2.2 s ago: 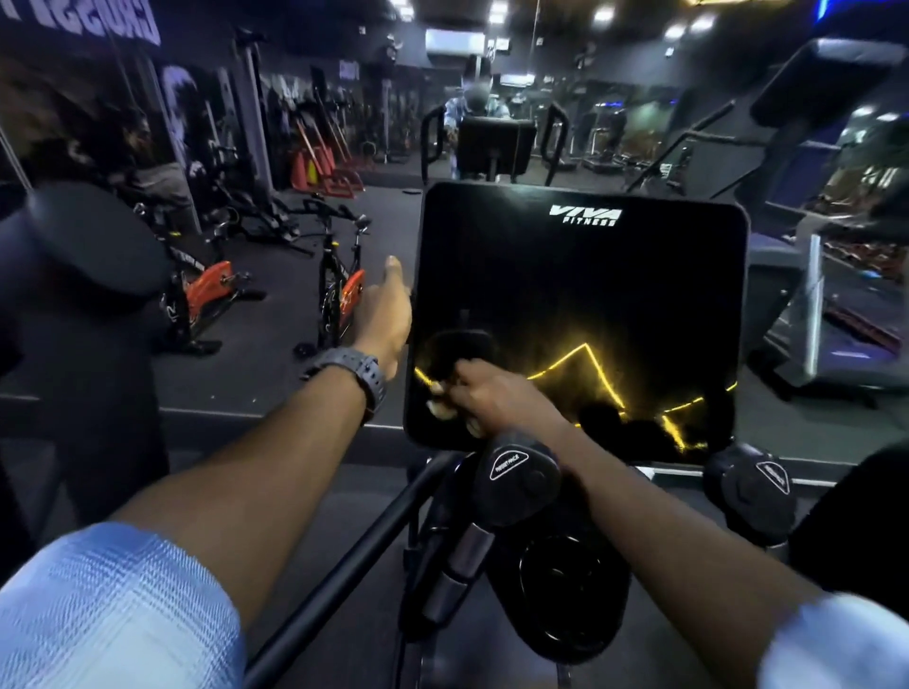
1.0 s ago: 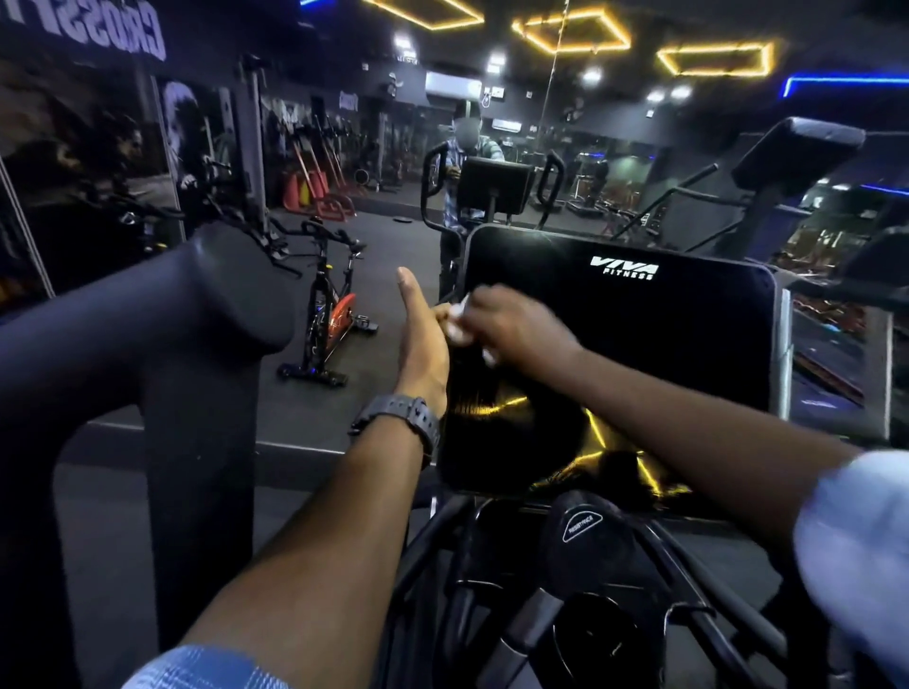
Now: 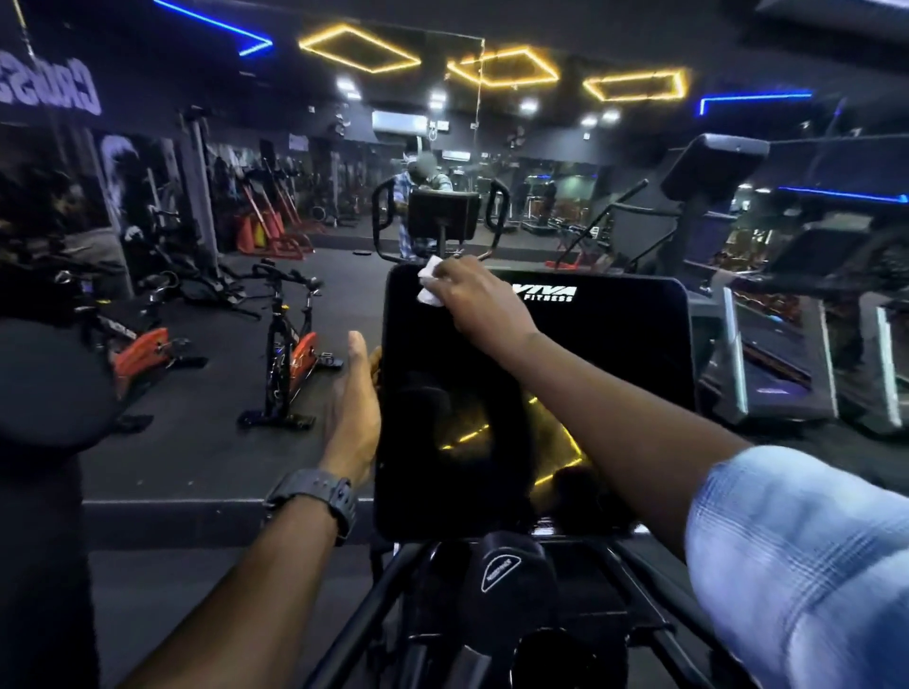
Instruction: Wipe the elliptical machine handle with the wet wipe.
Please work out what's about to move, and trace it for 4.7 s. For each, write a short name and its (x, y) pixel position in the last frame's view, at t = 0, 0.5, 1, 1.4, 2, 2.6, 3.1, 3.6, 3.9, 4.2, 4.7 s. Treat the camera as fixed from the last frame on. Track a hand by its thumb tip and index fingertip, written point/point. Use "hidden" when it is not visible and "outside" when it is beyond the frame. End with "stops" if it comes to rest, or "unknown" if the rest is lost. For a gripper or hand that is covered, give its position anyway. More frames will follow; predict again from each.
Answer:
white wet wipe: (430, 281) (456, 282) (502, 275) (619, 294) (702, 450) (686, 442) (667, 374) (640, 309) (569, 340) (496, 487) (455, 392)
left hand: (354, 331)/(387, 341) (423, 287)/(391, 286) (423, 295)/(389, 288) (451, 303)/(393, 283) (453, 318)/(392, 290) (646, 447)/(622, 390) (628, 428)/(602, 396) (562, 399)/(542, 385) (514, 399)/(494, 371) (453, 418)/(455, 373) (406, 433)/(401, 403)
right hand: (438, 297)/(431, 282) (483, 291)/(467, 278) (527, 291)/(518, 275) (635, 308)/(623, 292) (710, 463)/(691, 447) (685, 472)/(683, 430) (657, 402)/(659, 355) (627, 340)/(633, 293) (582, 378)/(561, 333) (533, 518)/(489, 489) (477, 404)/(443, 377)

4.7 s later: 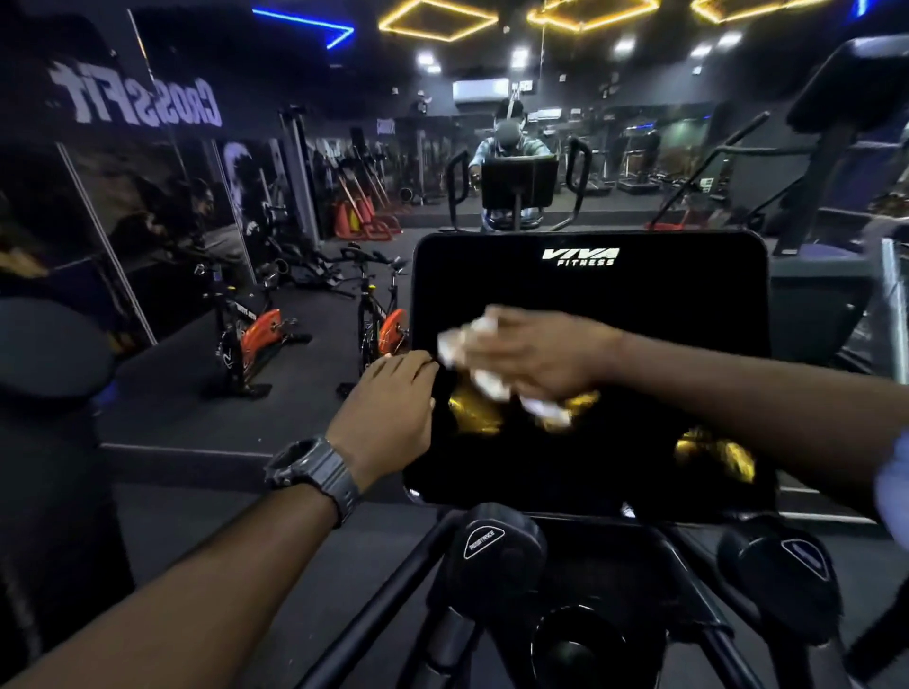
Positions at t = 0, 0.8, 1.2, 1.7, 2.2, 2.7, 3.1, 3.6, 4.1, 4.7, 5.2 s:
white wet wipe: (481, 364) (563, 323) (656, 402) (534, 357) (389, 363) (51, 377) (20, 329) outside outside (16, 674) (53, 591)
left hand: (425, 403)/(426, 374) (452, 371)/(457, 335) (507, 384)/(510, 338) (523, 382)/(513, 334) (322, 310)/(329, 289) outside outside outside outside outside outside
right hand: (504, 377)/(470, 349) (586, 347)/(552, 313) (685, 416)/(648, 373) (547, 345)/(524, 344) (323, 304)/(286, 305) (49, 339)/(29, 298) (20, 287)/outside outside outside outside/(32, 663) (93, 629)/(63, 604)

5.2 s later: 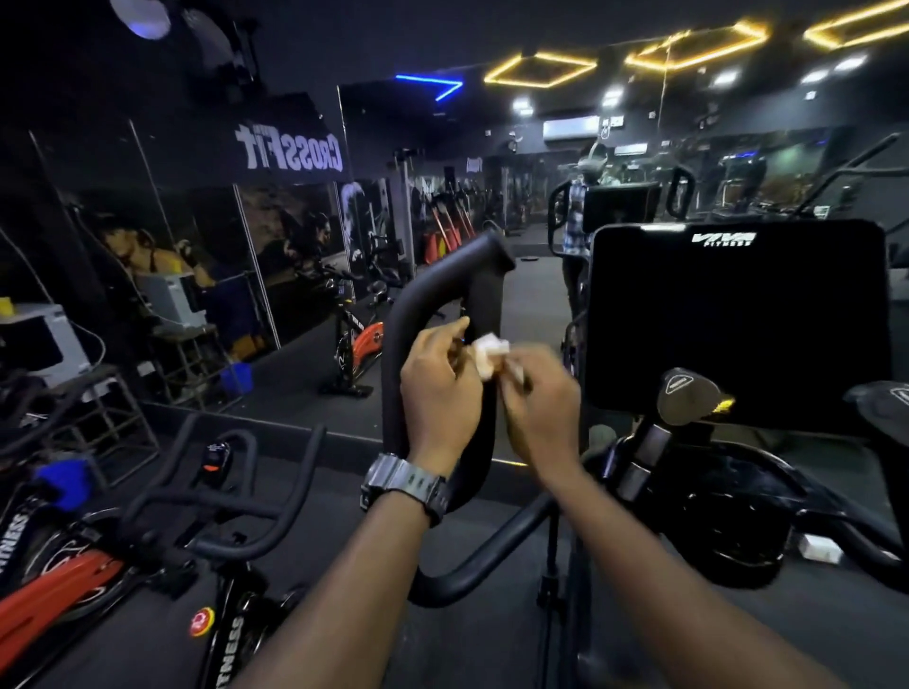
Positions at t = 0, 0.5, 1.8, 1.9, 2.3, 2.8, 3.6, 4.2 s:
white wet wipe: (490, 355) (478, 317) (443, 477) (452, 456) (382, 461) (385, 419) (372, 370) (424, 313)
left hand: (464, 347)/(467, 317) (463, 340)/(466, 324) (402, 469)/(425, 465) (397, 476)/(419, 471) (356, 468)/(382, 458) (333, 431)/(381, 420) (322, 390)/(375, 372) (326, 358)/(380, 352)
right hand: (505, 376)/(495, 362) (498, 331)/(483, 296) (463, 486)/(449, 472) (475, 474)/(458, 459) (398, 478)/(395, 472) (397, 396)/(390, 387) (384, 387)/(398, 392) (443, 314)/(435, 303)

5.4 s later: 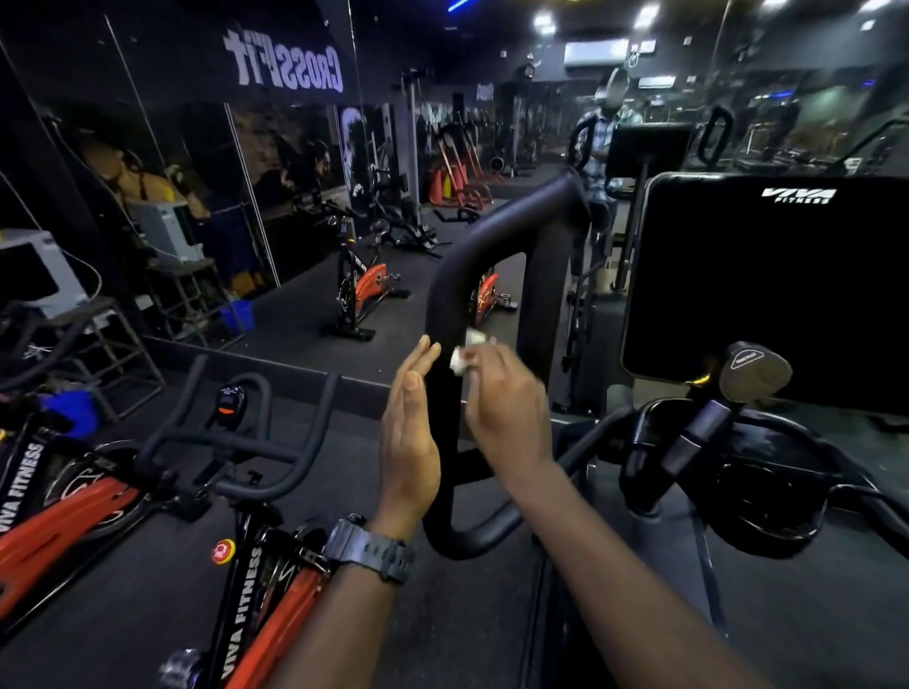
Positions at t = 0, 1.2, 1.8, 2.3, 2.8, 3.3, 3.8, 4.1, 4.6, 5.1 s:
white wet wipe: (467, 351) hidden (518, 301) (527, 278) (563, 354) (505, 488) (473, 488) (464, 491) (452, 502) (444, 530)
left hand: (413, 370)/(440, 344) (390, 420)/(437, 390) (465, 426)/(503, 410) (487, 398)/(515, 382) (500, 379)/(519, 362) (502, 432)/(517, 413) (448, 469)/(465, 457) (437, 479)/(446, 463) (439, 484)/(446, 468) (412, 493)/(432, 490)
right hand: (477, 372)/(466, 354) (468, 456)/(468, 446) (531, 308)/(540, 304) (542, 300)/(530, 292) (560, 385)/(545, 374) (510, 477)/(495, 497) (449, 514)/(440, 484) (455, 498)/(436, 502) (460, 491)/(447, 503) (444, 541)/(440, 528)

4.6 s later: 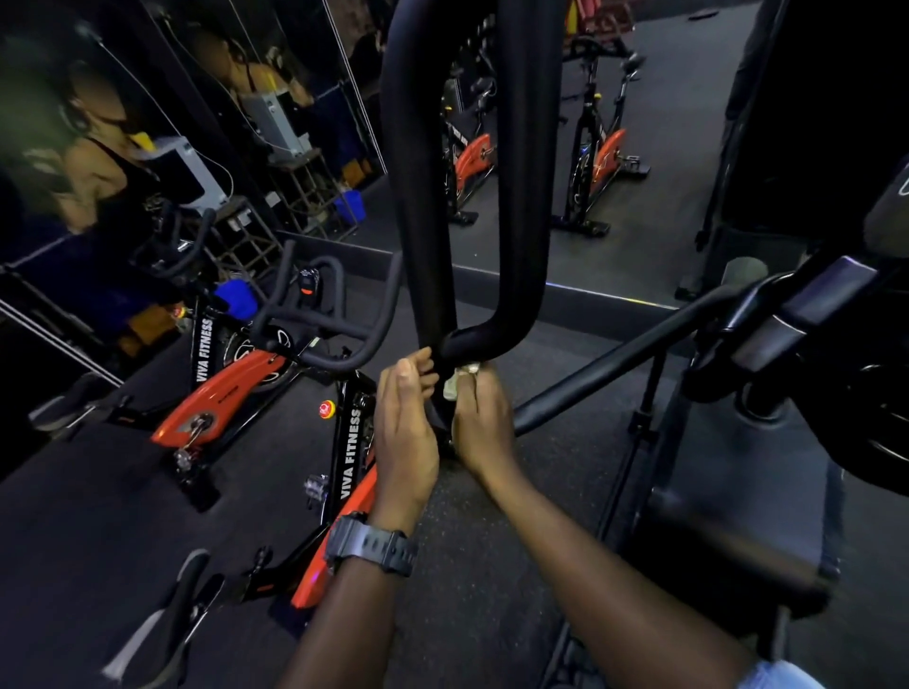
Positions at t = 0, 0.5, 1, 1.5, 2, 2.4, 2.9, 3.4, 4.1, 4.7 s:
white wet wipe: (456, 382) (453, 410) (457, 396) (455, 383) (453, 432) (478, 411) (482, 425) (506, 401) (590, 350) (701, 283)
left hand: (405, 360)/(432, 345) (388, 368)/(428, 368) (421, 377)/(429, 373) (404, 377)/(427, 371) (423, 404)/(434, 393) (440, 409)/(449, 392) (435, 409)/(430, 403) (518, 456)/(520, 417) (579, 403)/(565, 366) (576, 409)/(568, 366)
right hand: (465, 372)/(451, 383) (449, 420)/(453, 407) (421, 430)/(448, 399) (441, 380)/(460, 367) (469, 450)/(459, 434) (490, 433)/(485, 423) (493, 451)/(492, 403) (522, 438)/(508, 409) (616, 372)/(599, 343) (677, 304)/(679, 296)

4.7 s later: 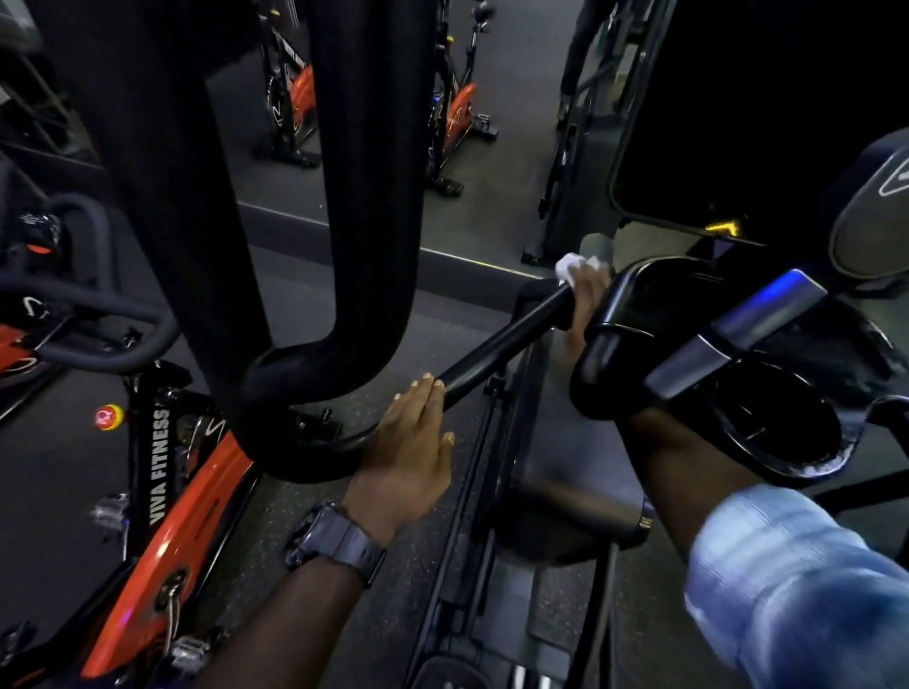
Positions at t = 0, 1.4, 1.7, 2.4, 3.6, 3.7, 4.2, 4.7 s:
white wet wipe: (578, 267) hidden (465, 368) (365, 446) (223, 424) (233, 463) (192, 451) (151, 284)
left hand: (449, 423)/(438, 367) (450, 452)/(423, 400) (432, 447)/(420, 411) (334, 485)/(333, 472) (185, 441)/(237, 464) (180, 429)/(255, 458) (144, 378)/(255, 405) (59, 327)/(239, 349)

